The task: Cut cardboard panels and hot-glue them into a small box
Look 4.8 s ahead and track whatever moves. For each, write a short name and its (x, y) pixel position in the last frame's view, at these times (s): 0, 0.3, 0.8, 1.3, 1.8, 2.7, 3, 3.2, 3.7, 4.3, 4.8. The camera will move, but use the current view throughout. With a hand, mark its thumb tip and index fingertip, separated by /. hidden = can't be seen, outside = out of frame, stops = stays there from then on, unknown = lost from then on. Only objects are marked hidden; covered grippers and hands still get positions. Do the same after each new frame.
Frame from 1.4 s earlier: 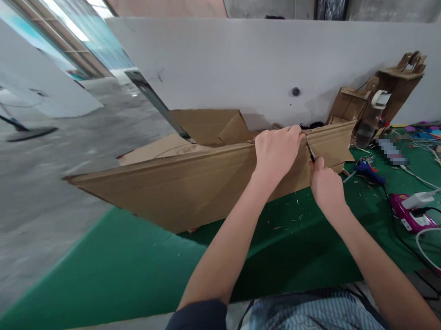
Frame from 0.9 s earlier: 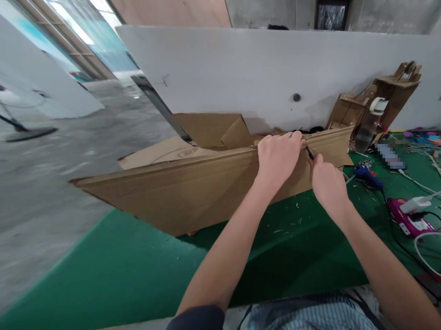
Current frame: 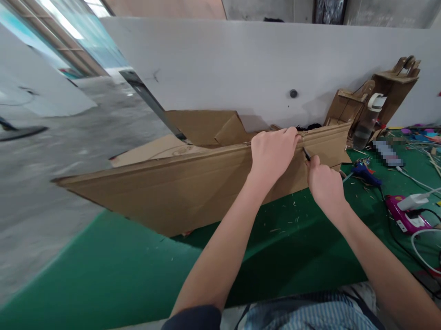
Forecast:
black-handled knife: (307, 157) (307, 161) (307, 165) (307, 163) (307, 169) (306, 168) (306, 169) (306, 170) (307, 176) (307, 179) (307, 182)
right hand: (308, 166)/(313, 170) (308, 172)/(312, 175) (308, 176)/(312, 179) (307, 172)/(310, 175) (308, 180)/(310, 182) (308, 178)/(311, 180) (310, 180)/(311, 182) (311, 182)/(311, 183) (312, 188)/(311, 187) (313, 191)/(312, 187) (313, 193)/(311, 190)

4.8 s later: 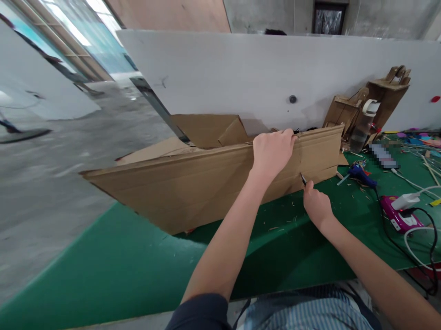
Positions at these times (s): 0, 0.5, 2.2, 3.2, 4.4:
large cardboard sheet: (210, 184) (209, 187) (206, 185) (191, 196) (182, 232)
black-handled knife: (305, 182) (304, 184) (304, 191) (303, 192) (312, 187)
left hand: (292, 136)/(288, 143) (292, 136)/(289, 142) (287, 133)/(284, 138) (277, 133)/(275, 137) (272, 166)/(269, 174)
right hand: (310, 192)/(309, 189) (312, 195)/(310, 189) (310, 207)/(309, 198) (310, 200)/(303, 188) (319, 187)/(316, 178)

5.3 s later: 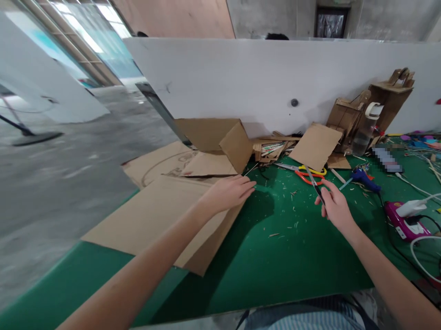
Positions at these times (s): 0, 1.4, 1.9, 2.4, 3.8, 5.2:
small cardboard panel: (316, 147) (295, 175) (297, 187) (292, 178) (299, 178) (288, 148)
black-handled knife: (317, 189) (337, 168) (335, 164) (339, 166) (335, 174) (318, 197)
right hand: (322, 187)/(320, 180) (324, 179)/(330, 174) (326, 181)/(326, 173) (332, 177)/(333, 171) (325, 175)/(332, 177) (325, 175)/(317, 173)

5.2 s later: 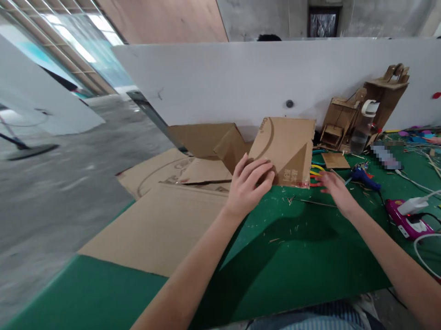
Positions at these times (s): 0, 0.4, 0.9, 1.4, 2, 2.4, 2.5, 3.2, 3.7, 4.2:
small cardboard panel: (284, 151) (292, 155) (257, 149) (238, 142) (252, 136) (257, 143) (255, 141) (257, 145) (257, 141) (260, 139)
orange and yellow scissors: (316, 174) (311, 174) (306, 173) (320, 164) (321, 170) (321, 169) (321, 169) (322, 170) (322, 173) (321, 175)
left hand: (269, 177)/(277, 179) (280, 186)/(269, 159) (259, 170)/(252, 161) (246, 163)/(234, 156) (251, 147)/(243, 141) (253, 150)/(246, 147) (252, 150)/(245, 146) (257, 151)/(249, 147) (257, 150)/(248, 145) (260, 150)/(250, 144)
right hand: (323, 176)/(316, 175) (310, 169)/(308, 160) (313, 180)/(307, 172) (310, 175)/(321, 172) (313, 181)/(326, 177) (313, 182)/(327, 174) (313, 183)/(328, 175) (318, 179)/(330, 175) (317, 183)/(330, 181) (314, 184)/(326, 186)

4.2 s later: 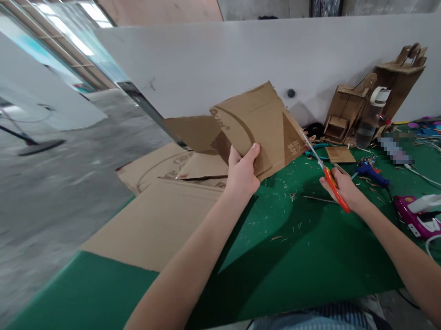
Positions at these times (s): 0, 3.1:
small cardboard panel: (259, 131) (289, 143)
left hand: (260, 144)/(249, 137) (284, 159)/(276, 144)

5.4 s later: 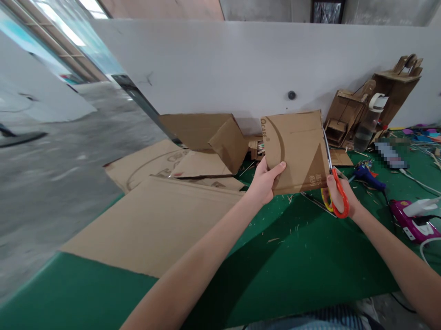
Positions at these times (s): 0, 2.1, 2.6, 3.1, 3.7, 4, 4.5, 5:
small cardboard panel: (295, 152) (295, 154) (300, 160) (277, 143) (282, 151) (281, 157) (292, 169) (295, 170)
black-handled knife: (317, 202) (317, 202) (317, 202) (317, 202) (309, 197) (310, 198) (319, 166) (320, 162)
orange and yellow scissors: (332, 176) hidden hidden (312, 166) (312, 166) (312, 166) hidden hidden
left hand: (287, 163)/(282, 156) (283, 173)/(306, 167) (276, 156)/(270, 142) (258, 146)/(255, 143) (265, 158)/(260, 149) (268, 158)/(266, 152) (277, 168)/(279, 161) (281, 170)/(282, 163)

